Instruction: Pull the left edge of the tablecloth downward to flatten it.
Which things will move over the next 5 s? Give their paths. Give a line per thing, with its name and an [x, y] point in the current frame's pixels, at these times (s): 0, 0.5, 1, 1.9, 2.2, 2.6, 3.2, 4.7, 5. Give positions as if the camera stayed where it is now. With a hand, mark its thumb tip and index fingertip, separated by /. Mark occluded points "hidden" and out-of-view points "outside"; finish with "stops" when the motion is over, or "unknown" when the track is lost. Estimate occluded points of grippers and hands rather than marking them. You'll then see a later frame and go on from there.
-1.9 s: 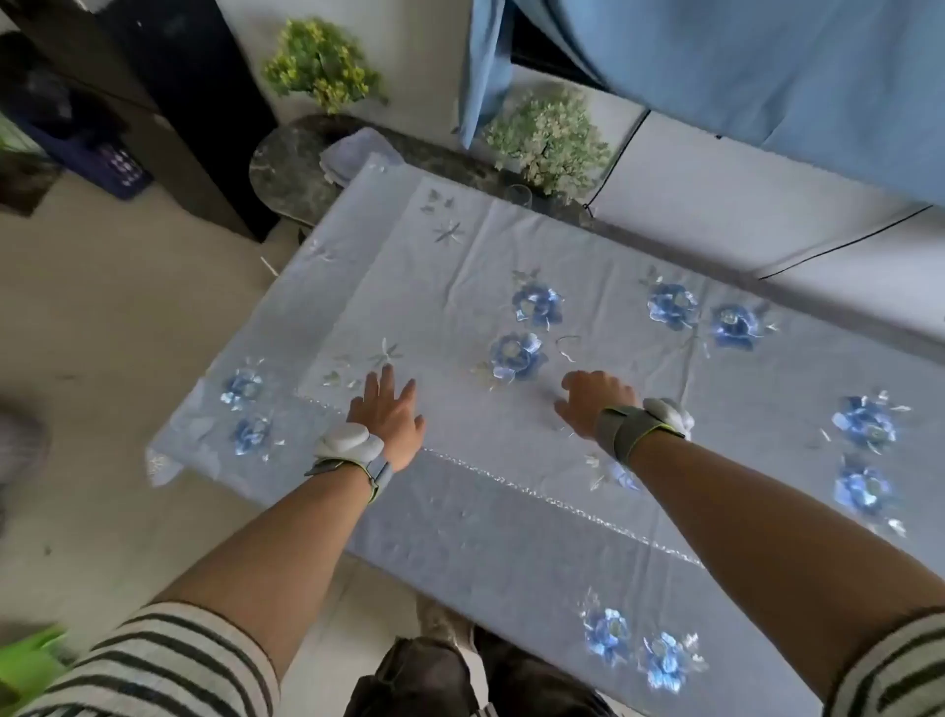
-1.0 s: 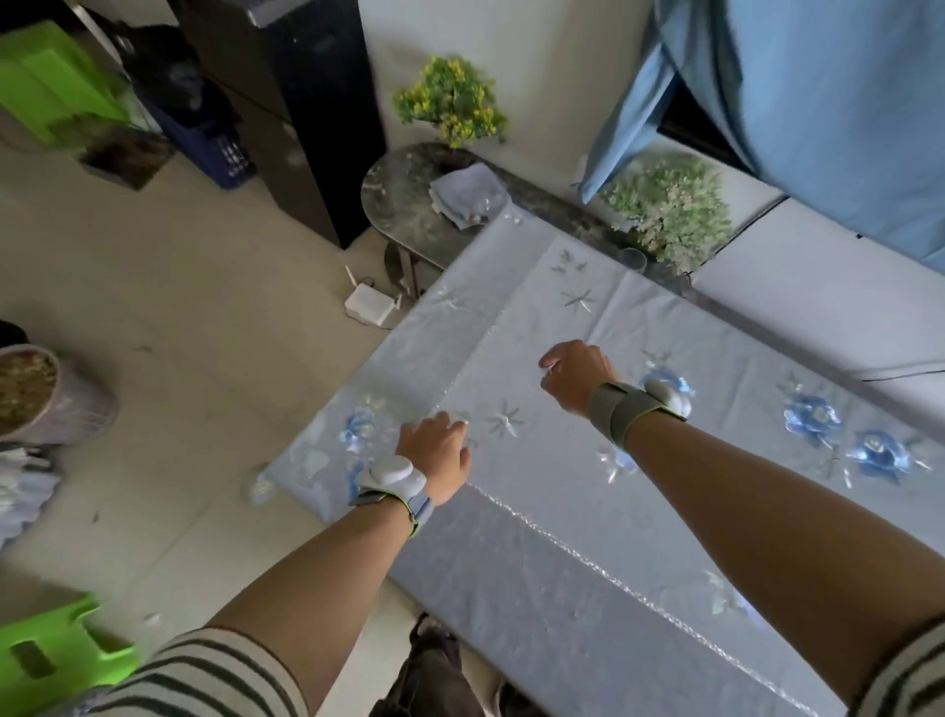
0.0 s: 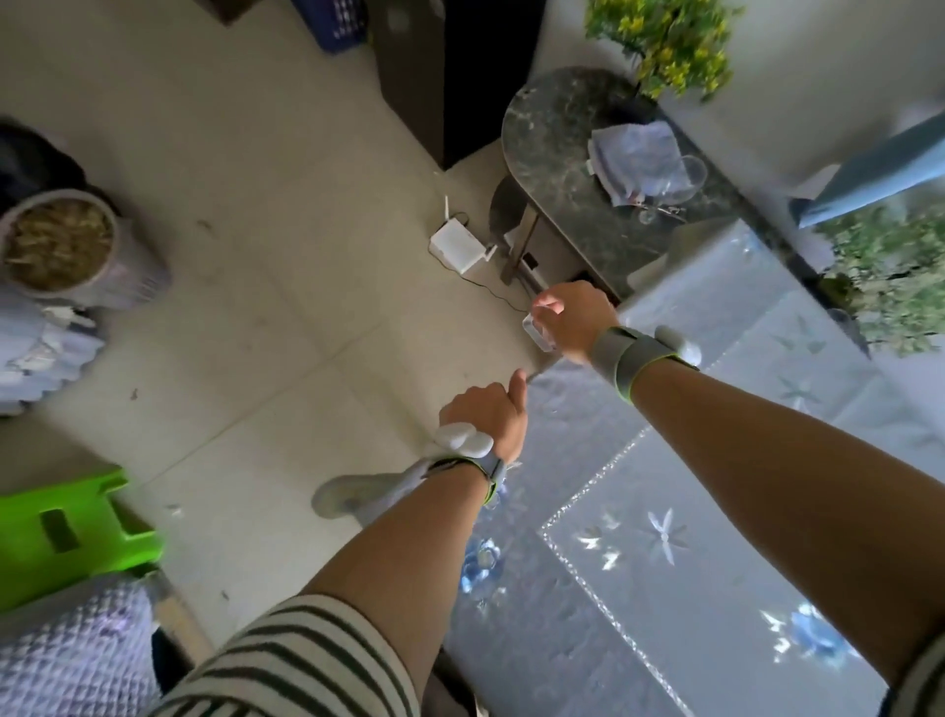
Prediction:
grey-blue floral tablecloth: [709, 562] [711, 538] [720, 539] [717, 536] [712, 537] [716, 535] [721, 541] [830, 714] [830, 714]
clear plastic tablecloth clip: [537, 324] [535, 352] [546, 353] [551, 359] [556, 362] [557, 362] [559, 368] [570, 376] [570, 376]
left hand: [520, 374]/[494, 404] [523, 373]/[499, 410] [522, 370]/[498, 412] [520, 372]/[494, 411] [521, 373]/[496, 412] [522, 370]/[495, 407] [523, 372]/[495, 410] [765, 550]/[743, 522] [833, 639]/[810, 603]
right hand: [534, 308]/[528, 315] [530, 341]/[531, 343] [525, 337]/[526, 341] [537, 333]/[534, 342] [538, 337]/[536, 343] [544, 337]/[542, 343] [549, 344]/[545, 349] outside/[931, 596] outside

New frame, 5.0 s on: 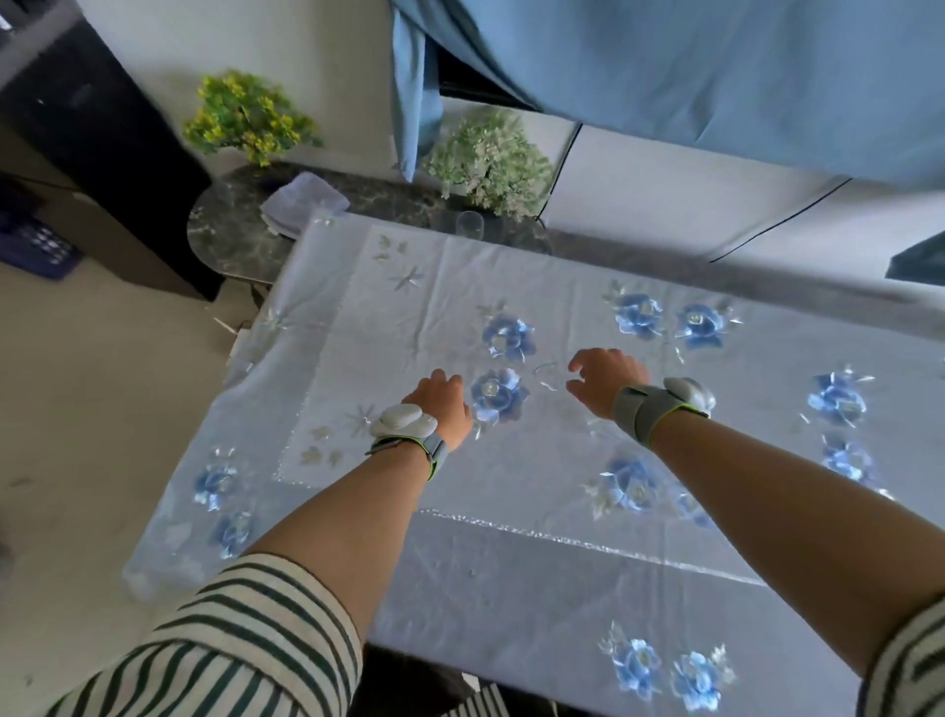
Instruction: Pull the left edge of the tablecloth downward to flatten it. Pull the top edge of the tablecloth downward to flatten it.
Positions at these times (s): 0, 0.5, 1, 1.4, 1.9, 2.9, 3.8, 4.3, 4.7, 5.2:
grey-blue floral tablecloth: [613, 451] [613, 451] [613, 451] [613, 451] [576, 438] [531, 425] stops
clear plastic tablecloth clip: hidden hidden [603, 368] [544, 282] [498, 220] [471, 241] [472, 244] stops
left hand: [461, 398]/[453, 389] [510, 402]/[505, 389] [499, 351]/[495, 346] [442, 268]/[439, 262] [438, 221]/[427, 235] [441, 217]/[423, 240] stops
right hand: [568, 381]/[566, 370] [597, 422]/[625, 413] [605, 364]/[612, 367] [541, 263]/[538, 261] [504, 213]/[502, 208] [467, 228]/[466, 234] stops

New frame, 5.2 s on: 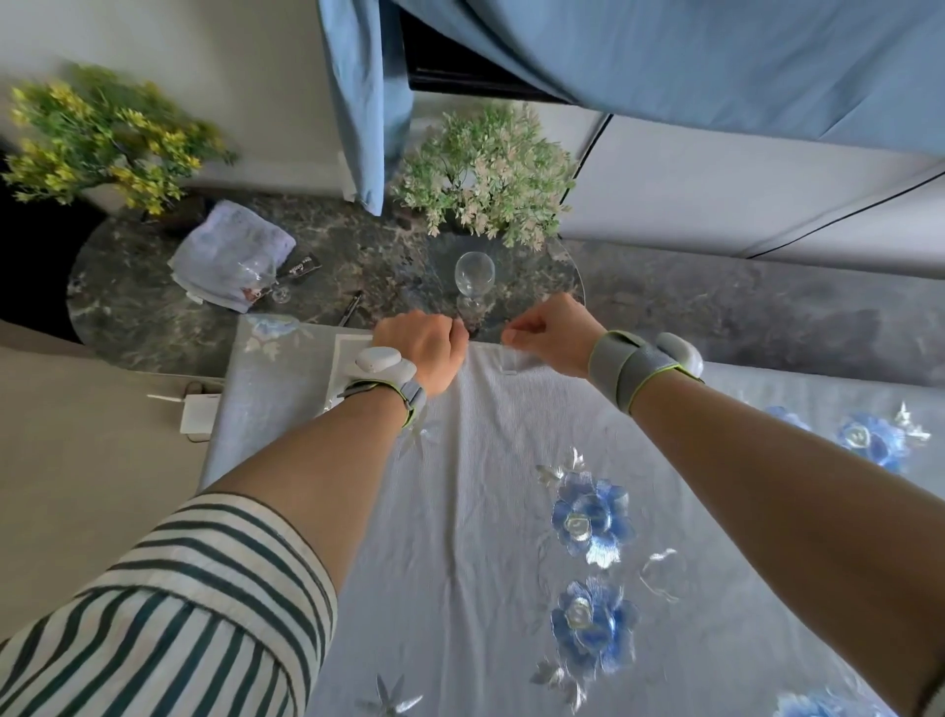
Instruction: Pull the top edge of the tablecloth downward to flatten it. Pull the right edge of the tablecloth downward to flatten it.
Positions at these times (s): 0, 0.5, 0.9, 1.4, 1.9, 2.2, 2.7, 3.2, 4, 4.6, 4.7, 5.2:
grey-blue floral tablecloth: [620, 562] [633, 568] [663, 576] [769, 639] [769, 639] [769, 639] [769, 639] [769, 639] [772, 615] [783, 603] stops
clear plastic tablecloth clip: hidden hidden hidden hidden hidden hidden outside outside [938, 358] [870, 372] [867, 370] [909, 372]
left hand: [457, 313]/[434, 352] [458, 313]/[435, 350] [465, 318]/[442, 353] [563, 394]/[557, 394] [744, 629]/[723, 614] outside/[727, 684] [747, 712]/[720, 671] [811, 517]/[783, 492] [805, 347]/[762, 373] [807, 344]/[771, 383] stops
right hand: [506, 332]/[505, 336] [508, 340]/[504, 340] [541, 350]/[526, 357] [709, 455]/[700, 444] [900, 695]/[885, 662] outside/[904, 692] [886, 671]/[861, 635] outside [893, 330]/[891, 327] [825, 348]/[819, 350] [818, 353]/[813, 355] [857, 345]/[848, 350]

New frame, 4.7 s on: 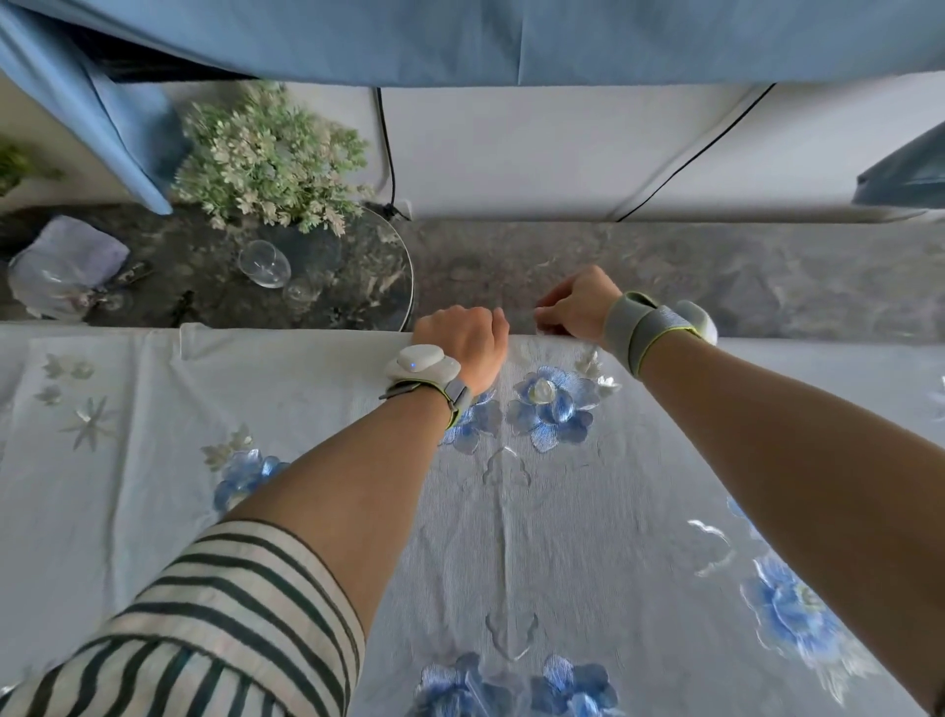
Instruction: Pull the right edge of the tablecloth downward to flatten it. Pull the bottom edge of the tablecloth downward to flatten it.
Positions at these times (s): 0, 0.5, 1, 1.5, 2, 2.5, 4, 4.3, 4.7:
grey-blue floral tablecloth: [509, 569] [509, 570] [511, 571] [514, 568] [512, 571] [512, 572] [491, 527] stops
clear plastic tablecloth clip: [542, 325] [544, 322] [550, 335] [550, 336] [553, 343] stops
left hand: [498, 302]/[477, 346] [498, 304]/[476, 347] [498, 303]/[477, 344] [497, 303]/[477, 343] [500, 304]/[479, 341] [499, 305]/[477, 340] [387, 577]/[391, 548] [377, 647]/[379, 610] [427, 647]/[432, 604]
right hand: [535, 313]/[538, 315] [541, 300]/[544, 306] [539, 310]/[543, 318] [538, 313]/[541, 321] [543, 318]/[546, 326] [544, 329]/[543, 332] [501, 696]/[513, 679] [519, 699]/[535, 667] [638, 669]/[646, 654]

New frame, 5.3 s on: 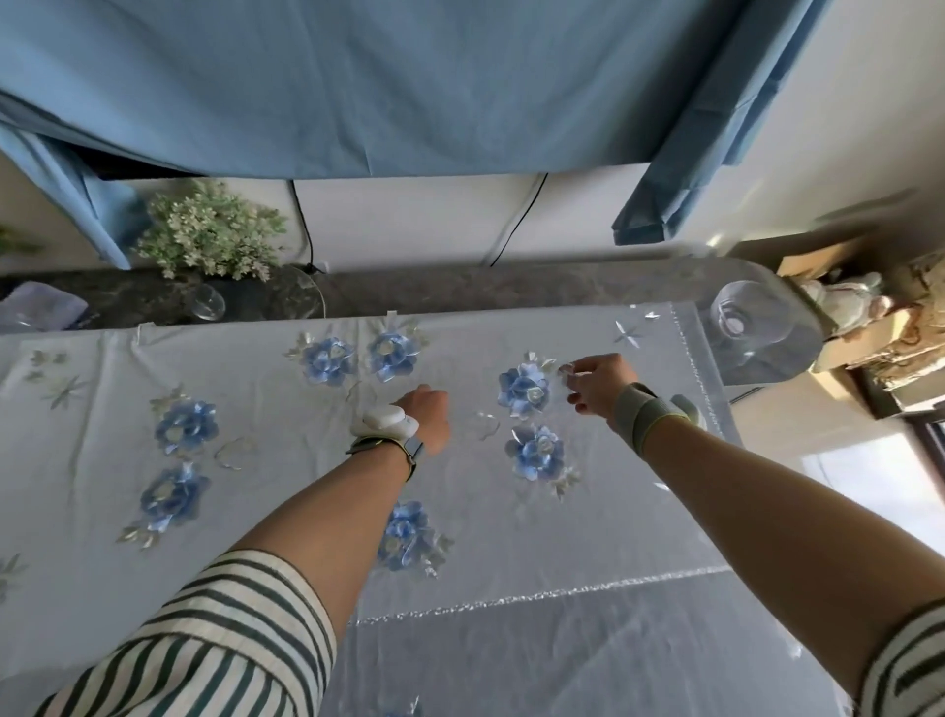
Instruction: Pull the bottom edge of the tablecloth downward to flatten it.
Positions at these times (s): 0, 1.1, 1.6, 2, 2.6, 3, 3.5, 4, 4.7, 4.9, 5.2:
grey-blue floral tablecloth: [399, 503] [399, 503] [472, 520] [478, 521] [485, 520] [492, 519] [496, 514] [498, 508] [506, 507] stops
clear plastic tablecloth clip: [565, 374] [625, 305] [630, 307] [628, 297] [591, 301] [597, 297] [602, 301] [603, 304] [605, 307] stops
left hand: [440, 415]/[440, 406] [551, 310]/[548, 299] [566, 299]/[549, 317] stops
right hand: [568, 380]/[561, 378] [635, 302]/[614, 299] [627, 304]/[621, 307] [627, 298]/[627, 296] [588, 289]/[589, 295] [592, 283]/[596, 289] [593, 285]/[598, 291] [594, 285]/[598, 294] [595, 290]/[599, 301] [595, 295]/[598, 306] [600, 298]/[602, 318]

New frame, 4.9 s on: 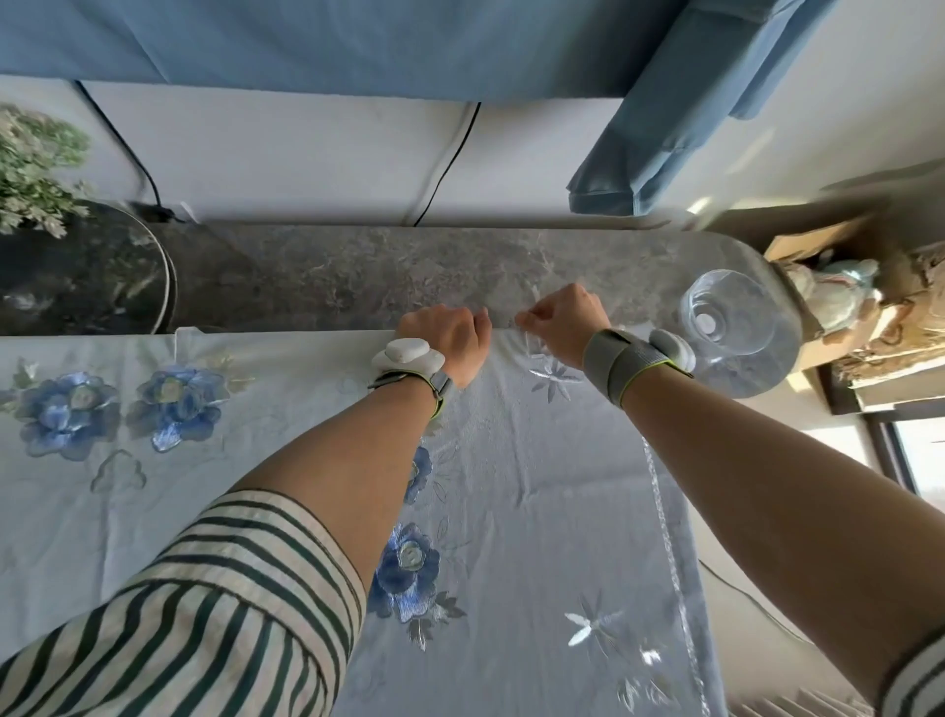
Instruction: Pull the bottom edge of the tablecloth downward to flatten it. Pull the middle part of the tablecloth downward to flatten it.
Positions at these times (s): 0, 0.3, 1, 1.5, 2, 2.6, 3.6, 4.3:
grey-blue floral tablecloth: [399, 562] [401, 560] [234, 619] [234, 619] [234, 619] [234, 619] [427, 585] [442, 590]
clear plastic tablecloth clip: hidden hidden hidden hidden outside outside outside [742, 708]
left hand: [484, 307]/[454, 351] [482, 310]/[457, 338] [278, 484]/[289, 475] [82, 708]/[103, 665] outside/[110, 659] outside/[405, 673] [735, 644]/[691, 615] [725, 635]/[675, 618]
right hand: [518, 312]/[524, 326] [525, 318]/[528, 345] [400, 487]/[400, 460] outside outside outside [751, 712]/outside [757, 703]/[739, 696]

